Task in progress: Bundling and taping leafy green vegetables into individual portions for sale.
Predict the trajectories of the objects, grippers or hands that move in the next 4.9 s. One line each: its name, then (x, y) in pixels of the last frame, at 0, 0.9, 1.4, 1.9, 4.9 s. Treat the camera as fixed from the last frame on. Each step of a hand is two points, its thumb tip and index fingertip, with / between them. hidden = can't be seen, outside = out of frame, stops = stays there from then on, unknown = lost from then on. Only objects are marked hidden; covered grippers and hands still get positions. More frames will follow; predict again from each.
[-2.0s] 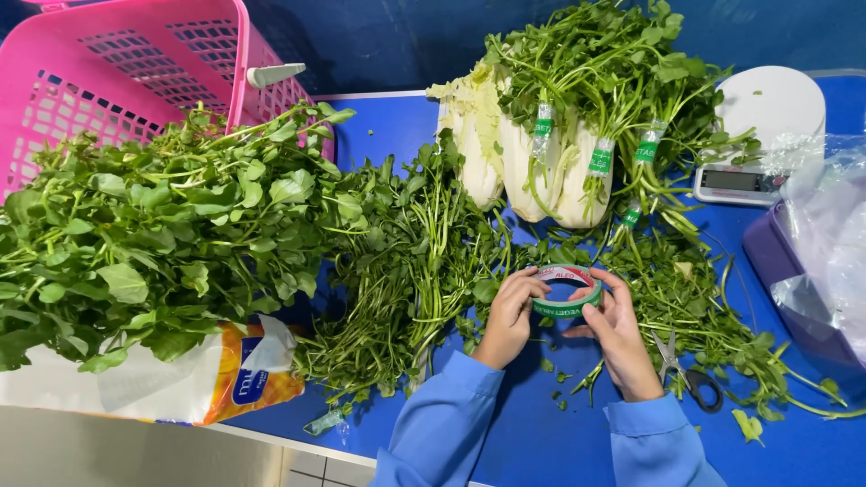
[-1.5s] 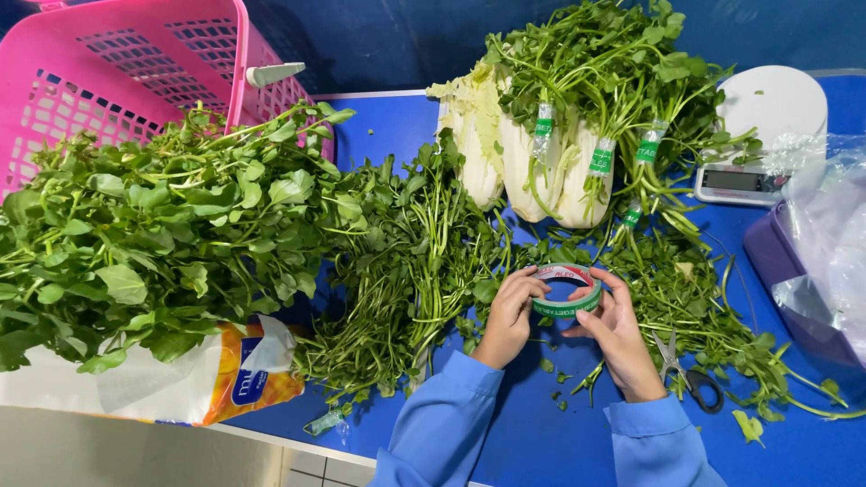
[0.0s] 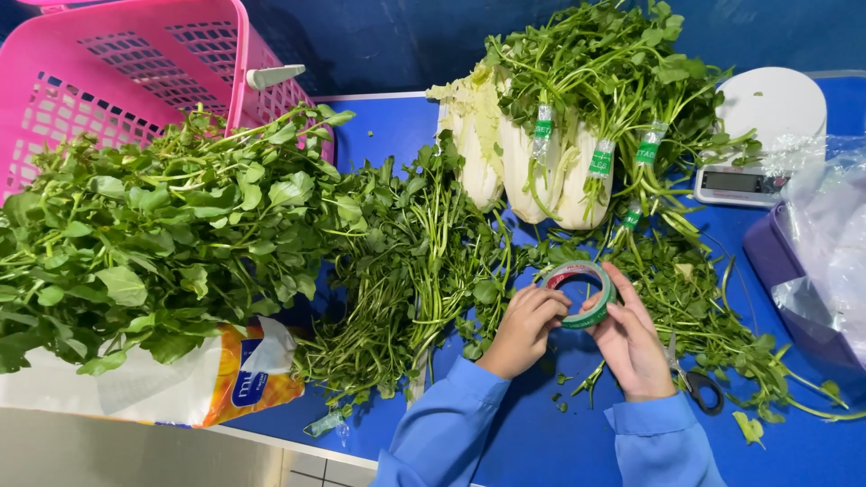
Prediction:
roll of green printed tape: (578, 294) (582, 293) (578, 293) (584, 298) (568, 278)
left hand: (563, 313)/(564, 318) (564, 318)/(568, 316) (561, 317)/(565, 317) (578, 329)/(574, 324) (552, 301)/(550, 299)
right hand: (609, 307)/(607, 265) (597, 314)/(614, 263) (594, 314)/(608, 265) (604, 308)/(608, 265) (484, 477)/(469, 465)

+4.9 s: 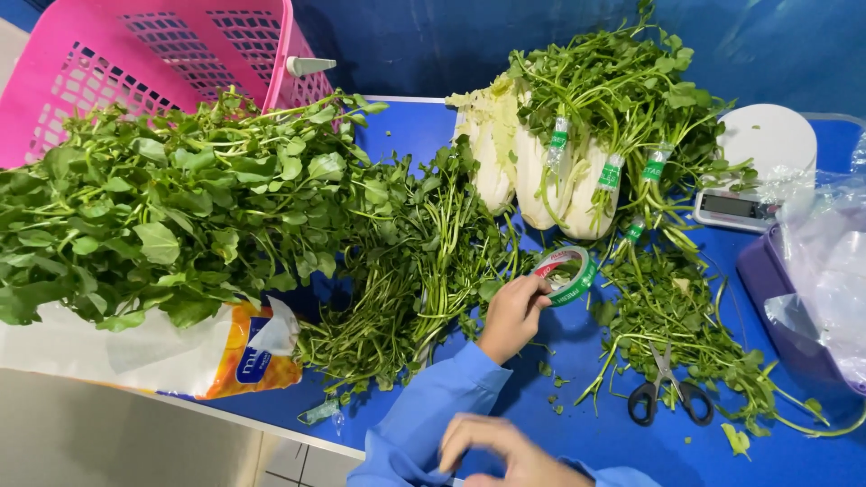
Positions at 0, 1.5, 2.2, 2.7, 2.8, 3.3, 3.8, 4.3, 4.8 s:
roll of green printed tape: (564, 276) (556, 268) (552, 280) (552, 285) (553, 287) (551, 290) (553, 290) (561, 292) (568, 300)
left hand: (547, 297)/(545, 295) (535, 284)/(539, 284) (535, 282)/(536, 286) (556, 301)/(548, 280) (560, 306)/(551, 279) (556, 302)/(547, 276) (556, 303)/(547, 276) (565, 319)/(557, 286) (575, 331)/(570, 302)
right hand: (479, 443)/(463, 437) (550, 317)/(558, 292) (621, 301)/(628, 284) (564, 313)/(561, 294) (563, 316)/(560, 293) (555, 324)/(557, 289) (558, 317)/(555, 290) (570, 313)/(563, 317) (580, 309)/(572, 308)

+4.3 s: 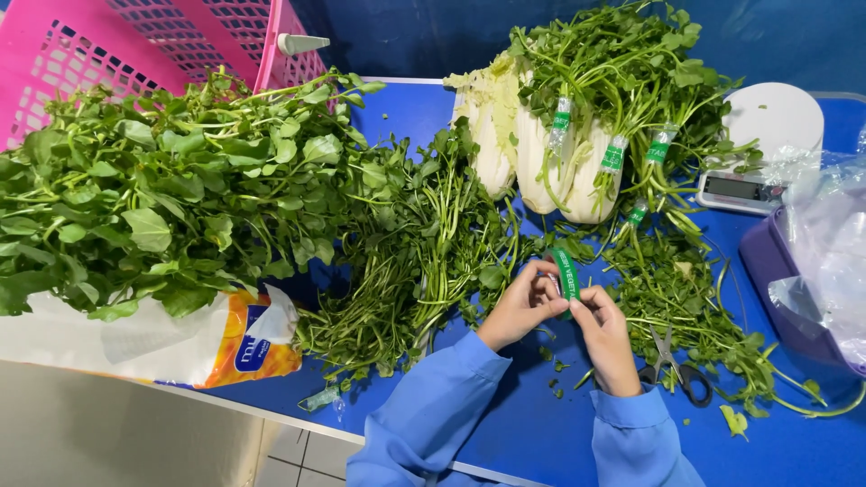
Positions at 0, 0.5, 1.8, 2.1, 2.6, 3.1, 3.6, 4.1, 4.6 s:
roll of green printed tape: (564, 279) (572, 287) (575, 293) (581, 301) (578, 292) (579, 291) stops
left hand: (568, 305)/(559, 273) (578, 317)/(573, 289) (584, 331)/(582, 302) (593, 340)/(593, 318) (591, 332)/(588, 297) (589, 326)/(588, 292) (588, 325)/(587, 288) stops
right hand: (573, 300)/(566, 303) (583, 295)/(575, 294) (593, 299)/(590, 308) (607, 299)/(602, 310) (589, 301)/(586, 308) (590, 303)/(584, 305) (586, 306)/(578, 301) (582, 311)/(577, 296) (586, 298)/(578, 299)

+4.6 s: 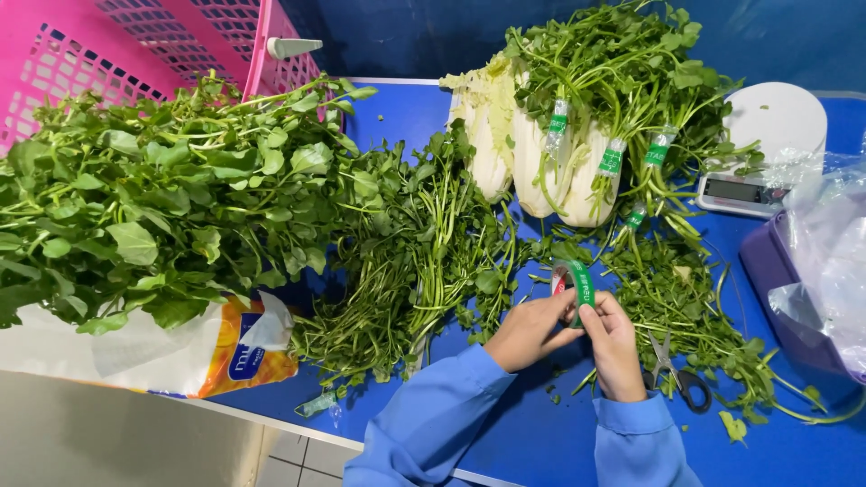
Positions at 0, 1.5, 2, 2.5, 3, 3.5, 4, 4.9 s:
roll of green printed tape: (575, 291) (665, 283) (628, 367) (637, 383) (662, 368) (604, 355) (552, 356) (555, 349)
left hand: (582, 327)/(582, 295) (531, 309)/(534, 277) (537, 401)/(530, 316) (531, 362)/(556, 341) (598, 382)/(600, 330) (600, 412)/(596, 390) (557, 375)/(568, 330) (551, 357)/(559, 324)
right hand: (583, 304)/(575, 306) (663, 312)/(669, 295) (651, 395)/(637, 394) (658, 409)/(644, 416) (665, 426)/(675, 387) (619, 403)/(613, 352) (588, 393)/(605, 345) (569, 383)/(574, 370)

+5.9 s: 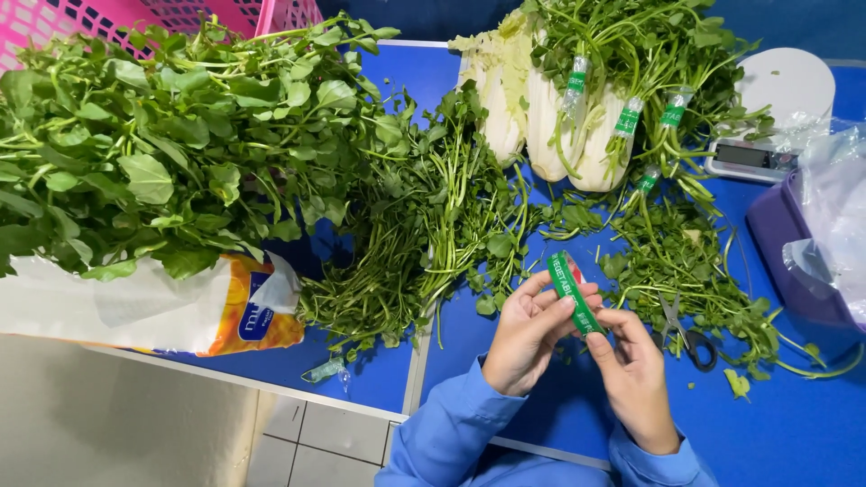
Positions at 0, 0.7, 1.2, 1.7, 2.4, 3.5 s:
roll of green printed tape: (574, 295) (573, 295) (577, 295) (578, 292) (578, 299) (553, 302)
left hand: (573, 302)/(574, 276) (580, 312)/(573, 287) (574, 308)/(574, 279) (572, 306)/(566, 277) (586, 346)/(579, 334) (584, 337)/(572, 337)
right hand: (591, 334)/(589, 320) (593, 333)/(591, 324) (595, 348)/(594, 323) (592, 339)/(592, 320) (604, 338)/(614, 314) (599, 324)/(605, 325)

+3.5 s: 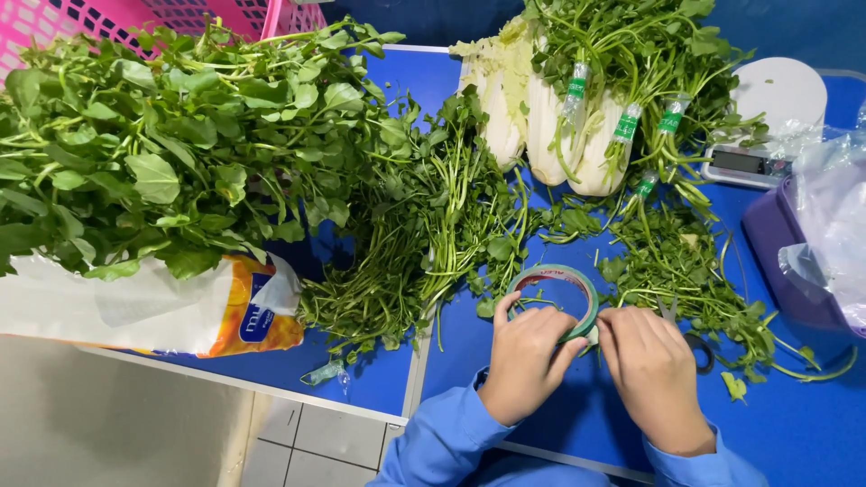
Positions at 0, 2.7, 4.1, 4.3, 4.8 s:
roll of green printed tape: (552, 303) (682, 276) (706, 299) stops
right hand: (598, 325)/(604, 325) (663, 314)/(690, 305) (675, 327)/(682, 314) (673, 335)/(680, 320) (663, 350)/(663, 336)

